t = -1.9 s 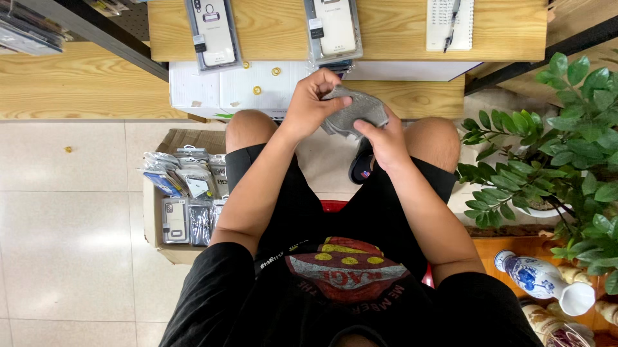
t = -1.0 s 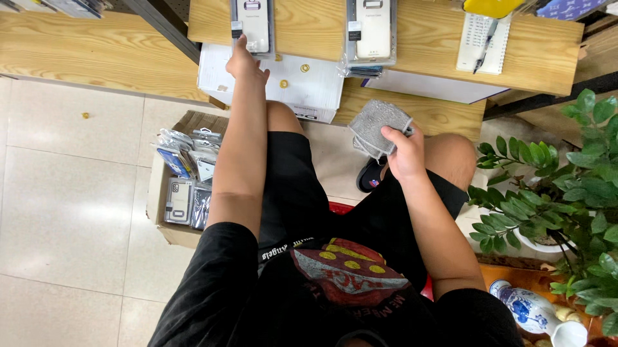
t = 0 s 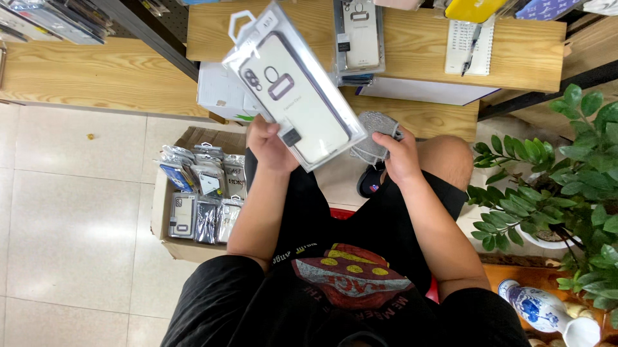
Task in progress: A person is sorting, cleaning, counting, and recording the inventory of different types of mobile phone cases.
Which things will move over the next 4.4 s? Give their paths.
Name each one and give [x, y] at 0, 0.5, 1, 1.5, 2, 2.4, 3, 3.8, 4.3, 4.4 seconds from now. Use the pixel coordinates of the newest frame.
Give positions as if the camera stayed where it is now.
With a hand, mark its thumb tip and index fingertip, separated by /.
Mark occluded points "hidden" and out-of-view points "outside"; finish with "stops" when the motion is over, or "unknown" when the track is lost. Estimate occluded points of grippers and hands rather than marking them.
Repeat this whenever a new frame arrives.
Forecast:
gray cleaning cloth: [376, 136] [388, 125] [350, 117] [348, 119] [327, 173] [340, 184] [324, 146] [362, 169] [342, 116] [354, 106]
boxed clear phone case: [295, 89] [328, 136] [342, 155] [342, 161] [325, 138] [322, 130] [328, 108] [312, 125] [326, 151] [332, 151]
left hand: [276, 126]/[286, 79] [296, 127]/[350, 115] [338, 153]/[366, 139] [324, 140]/[362, 140] [295, 126]/[349, 125] [291, 122]/[345, 113] [309, 142]/[330, 115] [288, 115]/[330, 97] [306, 145]/[333, 128] [306, 144]/[338, 123]
right hand: [372, 135]/[376, 122] [383, 126]/[378, 125] [339, 167]/[347, 135] [325, 166]/[337, 113] [302, 210]/[309, 170] [346, 204]/[339, 179] [319, 170]/[321, 138] [373, 186]/[367, 158] [314, 164]/[320, 114] [331, 147]/[346, 100]

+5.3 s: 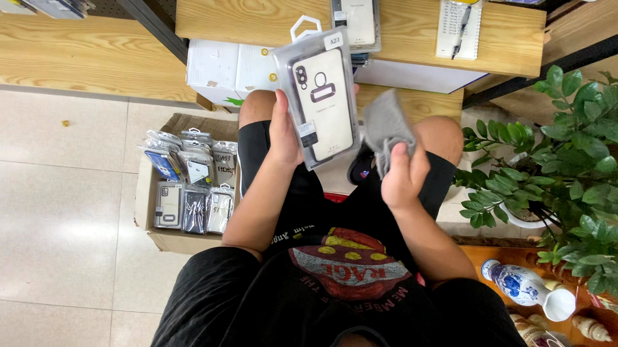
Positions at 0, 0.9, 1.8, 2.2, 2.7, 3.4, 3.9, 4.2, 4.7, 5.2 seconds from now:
gray cleaning cloth: [388, 128] [341, 159] [324, 173] [379, 154] [363, 95] [370, 121] [419, 103] [338, 77] [376, 122] [380, 131]
boxed clear phone case: [320, 99] [303, 91] [271, 99] [302, 96] [346, 137] [326, 114] [318, 105] [310, 115] [311, 95] [330, 116]
left hand: [282, 92]/[326, 78] [262, 79]/[304, 61] [245, 129]/[260, 67] [308, 139]/[278, 81] [351, 185]/[350, 122] [355, 143]/[334, 110] [351, 121]/[336, 89] [348, 129]/[336, 104] [337, 120]/[296, 68] [300, 93]/[314, 82]
right hand: [393, 143]/[396, 120] [347, 177]/[338, 159] [329, 182]/[333, 155] [395, 161]/[387, 151] [379, 126]/[370, 83] [378, 147]/[383, 117] [436, 123]/[434, 97] [348, 108]/[343, 78] [394, 132]/[390, 118] [398, 128]/[394, 113]

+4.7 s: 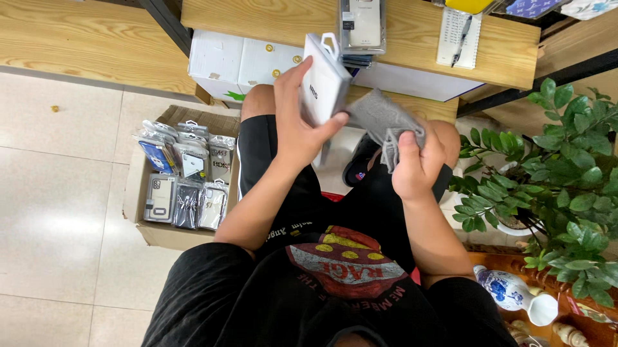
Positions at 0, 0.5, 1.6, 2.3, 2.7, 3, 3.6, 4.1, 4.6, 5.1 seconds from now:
gray cleaning cloth: [386, 122] [386, 131] [312, 162] [414, 66] [409, 46] stops
boxed clear phone case: [324, 92] [337, 116] [336, 125] [319, 114] [342, 68] [367, 38] [362, 20] [336, 106] [304, 150] [307, 196]
stack of packaged phone cases: [362, 28] [362, 28] [362, 28] [362, 28] [362, 28] [362, 28] [365, 27] [344, 78] [313, 119] [335, 182]
left hand: [349, 118]/[311, 64] [310, 91]/[322, 81] [294, 91]/[343, 70] [288, 70]/[327, 67] [359, 27]/[328, 23] outside [348, 21]/[351, 14] [326, 106]/[299, 51] [298, 153]/[282, 101] [288, 170]/[312, 174]
right hand: [404, 133]/[399, 119] [405, 130]/[401, 116] [319, 196]/[301, 178] [437, 52]/[431, 52] [399, 55]/[400, 42] [382, 53]/[389, 34] [382, 30]/[371, 26] [341, 126]/[362, 72] [313, 168]/[347, 111] [370, 210]/[376, 179]

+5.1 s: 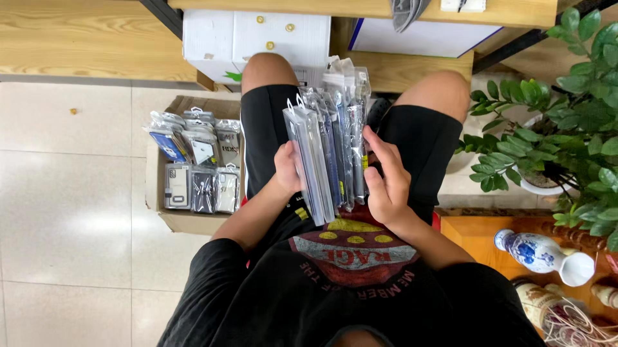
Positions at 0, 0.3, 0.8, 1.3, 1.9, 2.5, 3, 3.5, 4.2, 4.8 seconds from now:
boxed clear phone case: [307, 164] [305, 183] [303, 193] [301, 194] [300, 202] [301, 198] [302, 194] [301, 196] [303, 195] [306, 195]
stack of packaged phone cases: [333, 145] [334, 162] [335, 172] [339, 179] [336, 185] [338, 181] [343, 173] [345, 176] stops
left hand: [289, 141]/[314, 144] [283, 151]/[321, 151] [279, 156]/[320, 156] [278, 151]/[317, 154] [277, 155]/[315, 165] [279, 152]/[316, 160] [279, 148]/[315, 151] [280, 149]/[313, 158] [281, 148]/[306, 161] [285, 147]/[311, 167]
right hand: [369, 168]/[372, 134] [364, 187]/[363, 171] [366, 202]/[368, 184] [372, 197]/[365, 194] [361, 206]/[362, 193] [356, 200]/[354, 196] [366, 195]/[366, 192] [353, 194]/[359, 191] [344, 211]/[342, 196] [331, 212]/[347, 190]

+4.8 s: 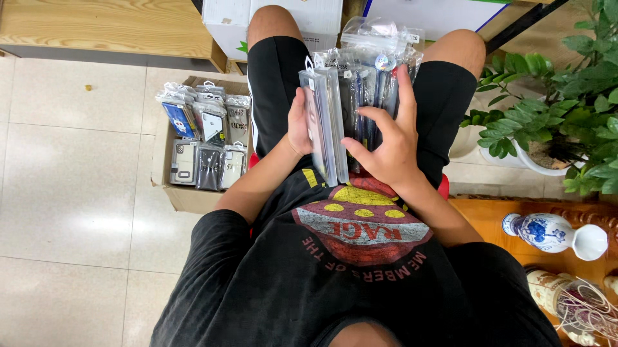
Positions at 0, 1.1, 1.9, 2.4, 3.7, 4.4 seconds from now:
boxed clear phone case: [318, 127] [318, 140] [369, 109] [367, 122] [361, 121] [359, 123]
stack of packaged phone cases: [359, 108] [316, 103] [353, 95] [349, 109] [344, 107] [343, 108]
yellow rubber band: hidden hidden hidden outside [301, 28] [287, 68]
left hand: [298, 85]/[323, 104] [311, 154]/[285, 82] [314, 56]/[304, 31] outside [290, 10]/[291, 18] [290, 55]/[285, 44]
right hand: [343, 135]/[359, 112] [312, 152]/[351, 72] [376, 108]/[362, 90] [375, 116]/[361, 102] [369, 116]/[357, 100] [368, 121]/[356, 98]

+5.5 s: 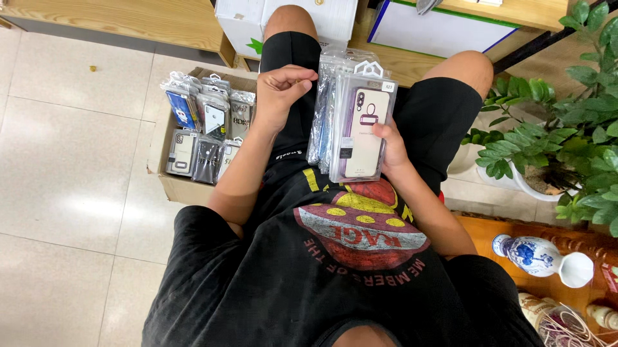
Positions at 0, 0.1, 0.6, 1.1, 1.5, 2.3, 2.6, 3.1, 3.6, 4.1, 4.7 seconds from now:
boxed clear phone case: [364, 129] [364, 129] [362, 129] [360, 129] [337, 131] [329, 137] [329, 143] [333, 153] [338, 151] [340, 147] [346, 147]
stack of packaged phone cases: [348, 116] [347, 115] [347, 115] [345, 114] [337, 101] [327, 105] [328, 110] [337, 116] [340, 118] [342, 114] [347, 116]
yellow rubber band: [313, 82] [312, 81] [311, 83] [306, 78] [307, 115] [307, 132] [303, 137] [316, 130] [333, 56] [366, 94] [386, 91]
left hand: [312, 82]/[313, 73] [311, 81]/[312, 75] [312, 82]/[306, 74] [314, 86]/[306, 61] [322, 139]/[300, 53] [328, 128]/[296, 37] [331, 135]/[307, 54] [341, 129]/[304, 54] [344, 146]/[300, 63] [350, 138]/[321, 63] [351, 147]/[326, 76]
right hand: [372, 128]/[363, 105] [370, 125]/[364, 103] [370, 129]/[364, 103] [365, 128]/[362, 101] [341, 133]/[368, 72] [332, 143]/[353, 79] [336, 151]/[355, 85] [307, 107]/[303, 86] [346, 51]/[341, 31] [392, 95]/[389, 69] [404, 100]/[409, 81]

